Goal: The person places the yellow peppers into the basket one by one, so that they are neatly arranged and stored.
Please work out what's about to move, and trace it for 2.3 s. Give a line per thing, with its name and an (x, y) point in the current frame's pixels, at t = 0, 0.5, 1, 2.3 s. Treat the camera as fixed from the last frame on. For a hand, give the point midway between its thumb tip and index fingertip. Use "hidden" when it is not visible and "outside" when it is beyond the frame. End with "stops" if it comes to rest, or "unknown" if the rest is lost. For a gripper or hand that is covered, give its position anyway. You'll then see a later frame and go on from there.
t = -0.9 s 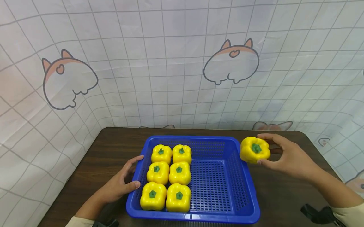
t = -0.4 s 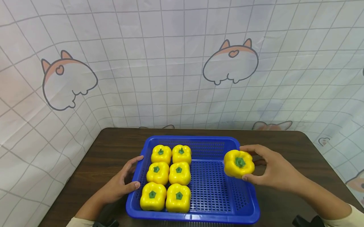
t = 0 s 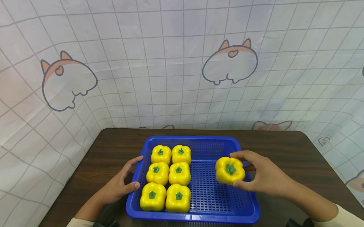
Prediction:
yellow bell pepper: (230, 171) (219, 179) (212, 185) (203, 197)
right hand: (229, 168) (219, 175) (212, 182) (203, 193)

